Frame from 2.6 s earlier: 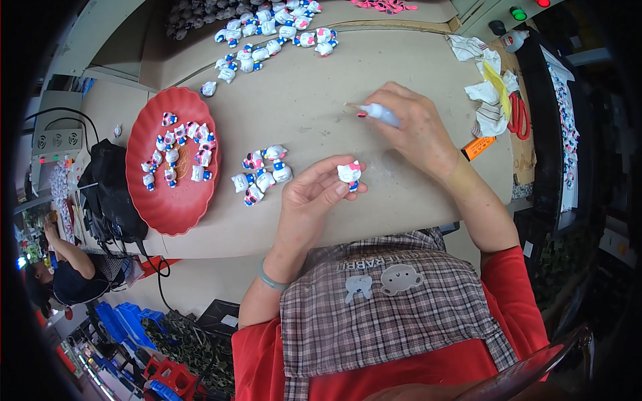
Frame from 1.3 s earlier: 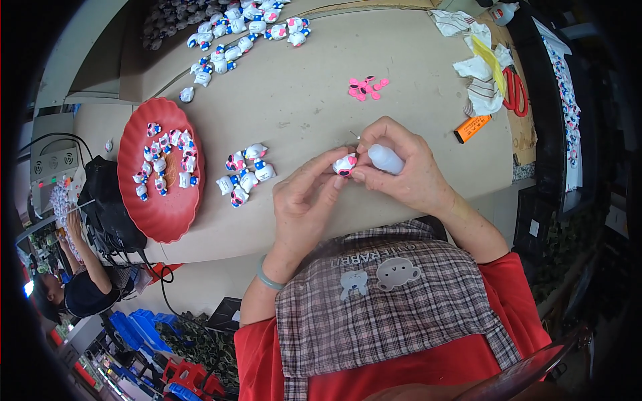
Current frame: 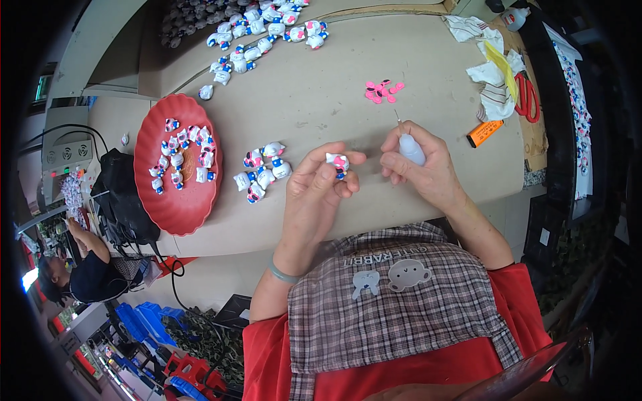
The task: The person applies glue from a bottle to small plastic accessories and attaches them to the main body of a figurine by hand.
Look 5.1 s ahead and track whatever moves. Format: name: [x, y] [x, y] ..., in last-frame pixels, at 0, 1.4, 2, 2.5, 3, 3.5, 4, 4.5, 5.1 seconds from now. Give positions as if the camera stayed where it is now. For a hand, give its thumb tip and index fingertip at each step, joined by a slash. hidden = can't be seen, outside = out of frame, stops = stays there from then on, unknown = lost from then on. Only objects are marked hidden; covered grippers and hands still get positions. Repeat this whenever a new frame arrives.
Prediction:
translucent glue bottle: [410, 148] [405, 150] [404, 153] [406, 149] [407, 149] [419, 139] [438, 136] [433, 149] [429, 152]
white and blue cat figurine: [338, 165] [289, 143] [292, 152] stops
white and blue cat figurine: [316, 40] [316, 40] [318, 27] [363, 76] [382, 84] [352, 108] [355, 155] stops
tiny pink sunglasses: [341, 164] hidden [291, 155] stops
left hand: [326, 162]/[340, 139] [294, 150]/[289, 138] [319, 46]/[320, 30] [325, 59]/[331, 49] [372, 80]/[390, 67] [350, 115]/[356, 92] [352, 166]/[352, 134] [355, 169]/[351, 140] [355, 166]/[348, 139]
right hand: [384, 157]/[388, 149] [380, 160]/[385, 158] [380, 162]/[384, 160] [382, 161]/[385, 156] [383, 159]/[384, 154] [413, 150]/[410, 124] [432, 137]/[434, 110] [432, 151]/[433, 123] [426, 151]/[427, 128]

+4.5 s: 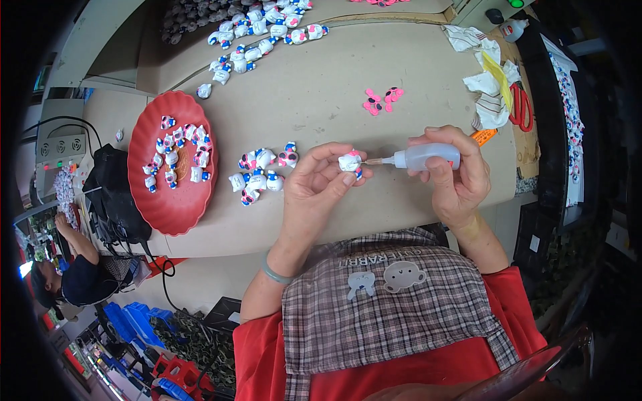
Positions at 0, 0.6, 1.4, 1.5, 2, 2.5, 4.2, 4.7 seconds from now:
translucent glue bottle: [429, 156] [426, 159] [423, 160] [425, 159] [427, 158] [426, 159] [383, 121] [383, 117]
right hand: [428, 158]/[430, 131] [423, 158]/[425, 135] [420, 161]/[424, 137] [421, 160]/[425, 136] [424, 159]/[428, 135] [422, 159]/[426, 137] [380, 122]/[373, 109] [383, 118]/[372, 107]

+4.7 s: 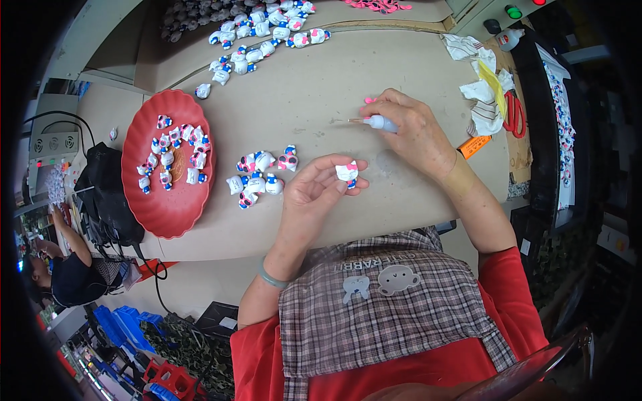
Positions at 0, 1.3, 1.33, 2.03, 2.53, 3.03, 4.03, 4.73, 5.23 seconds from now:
translucent glue bottle: [382, 122] [417, 156] [415, 156] [411, 162] [410, 167] [403, 175] [406, 165] [412, 159] [412, 161]
white and blue cat figurine: [348, 173] [358, 169] [357, 169] [356, 167] [361, 169] [361, 170] [357, 172] [311, 164] [263, 139]
tiny pink sunglasses: hidden [374, 170] [373, 173] [369, 173] [366, 176] [364, 176] [355, 176] [312, 168] [278, 153]
left hand: [347, 180]/[350, 157] [353, 178]/[353, 152] [354, 178]/[353, 152] [349, 174]/[354, 151] [358, 180]/[354, 151] [359, 182]/[358, 157] [346, 173]/[355, 150] [316, 167]/[315, 149] [258, 139]/[263, 115]
right hand: [382, 124]/[371, 113] [388, 170]/[384, 164] [386, 171]/[383, 165] [382, 171]/[381, 157] [380, 170]/[391, 152] [376, 169]/[393, 157] [375, 171]/[384, 157] [387, 166]/[390, 163] [386, 167]/[389, 164]

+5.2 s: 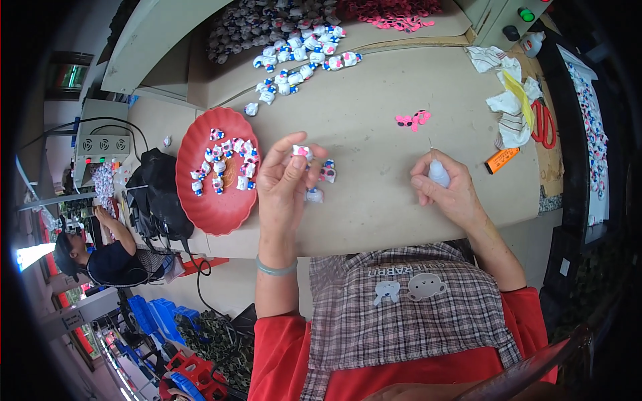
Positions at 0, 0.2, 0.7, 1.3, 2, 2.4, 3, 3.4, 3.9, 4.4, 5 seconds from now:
translucent glue bottle: [438, 174] [438, 174] [436, 177] [436, 177] [453, 163] [450, 161] [444, 173] [439, 174] [441, 173] stops
white and blue cat figurine: [351, 58] [351, 58] [351, 58] [360, 97] [372, 168] [372, 176] stops
tiny pink sunglasses: [315, 166] [303, 161] hidden hidden hidden hidden hidden hidden hidden hidden hidden
left hand: [299, 154]/[303, 133] [294, 161]/[311, 136] [313, 159]/[314, 144] [349, 60]/[353, 49] [371, 174]/[371, 147] [376, 186]/[375, 156] [378, 192]/[376, 162] [381, 190]/[380, 162] [379, 188]/[379, 160] stops
right hand: [414, 180]/[417, 177] [414, 180]/[417, 177] [413, 184]/[417, 180] [413, 184]/[416, 180] [443, 170]/[444, 144] [447, 162]/[450, 137] [439, 176]/[446, 151] [433, 177]/[440, 153] [436, 177]/[443, 150] [439, 176]/[446, 152] [442, 176]/[447, 153]

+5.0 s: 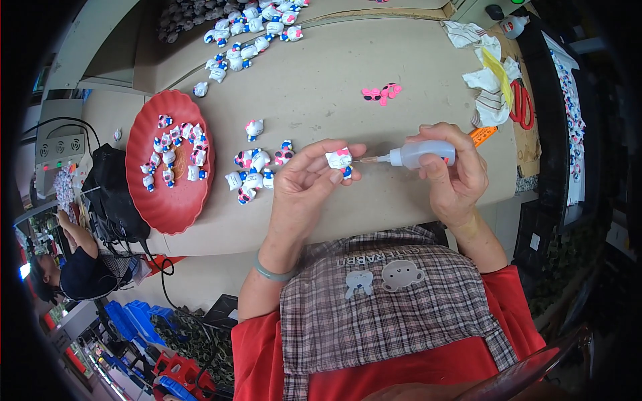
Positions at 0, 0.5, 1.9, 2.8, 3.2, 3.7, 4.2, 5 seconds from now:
translucent glue bottle: [424, 154] [429, 138] [403, 158] [397, 169] [390, 164] [411, 158] stops
white and blue cat figurine: [340, 160] [342, 159] [350, 160] [355, 168] [350, 165] [349, 166] [337, 172] [330, 169]
tiny pink sunglasses: hidden hidden [356, 168] [357, 176] [355, 169] [349, 168] [332, 172] hidden
left hand: [340, 171]/[344, 142] [343, 170]/[347, 140] [350, 177]/[348, 144] [353, 176]/[352, 159] [350, 172]/[348, 156] [333, 165]/[349, 144] [316, 166]/[339, 153] [334, 173]/[337, 161]
right hand: [420, 156]/[425, 131] [428, 138]/[428, 115] [369, 172]/[370, 165] [364, 171]/[379, 168] [358, 169]/[375, 166] [380, 164]/[387, 160] [377, 167]/[385, 164] unknown

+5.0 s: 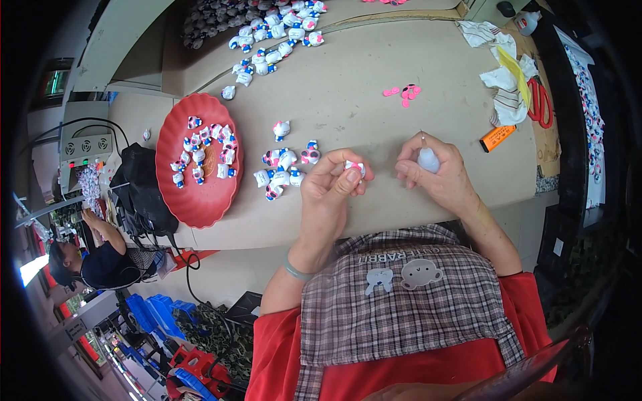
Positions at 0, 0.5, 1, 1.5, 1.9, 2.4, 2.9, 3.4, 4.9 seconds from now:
translucent glue bottle: [428, 162] [428, 162] [426, 163] [428, 164] [438, 144] [450, 134] [449, 153] [443, 155] [449, 153]
white and blue cat figurine: [354, 168] [344, 167] [334, 166] [334, 166] [334, 166] hidden hidden hidden hidden
white and blue cat figurine: [313, 38] [313, 38] [313, 38] [325, 58] [345, 113] [370, 162] stops
left hand: [357, 172]/[360, 161] [329, 166]/[338, 153] [305, 48]/[305, 34] [324, 62]/[325, 52] [356, 121]/[352, 107] [369, 170]/[375, 141] [375, 176]/[370, 146] [373, 173]/[368, 145] [371, 171]/[372, 145]

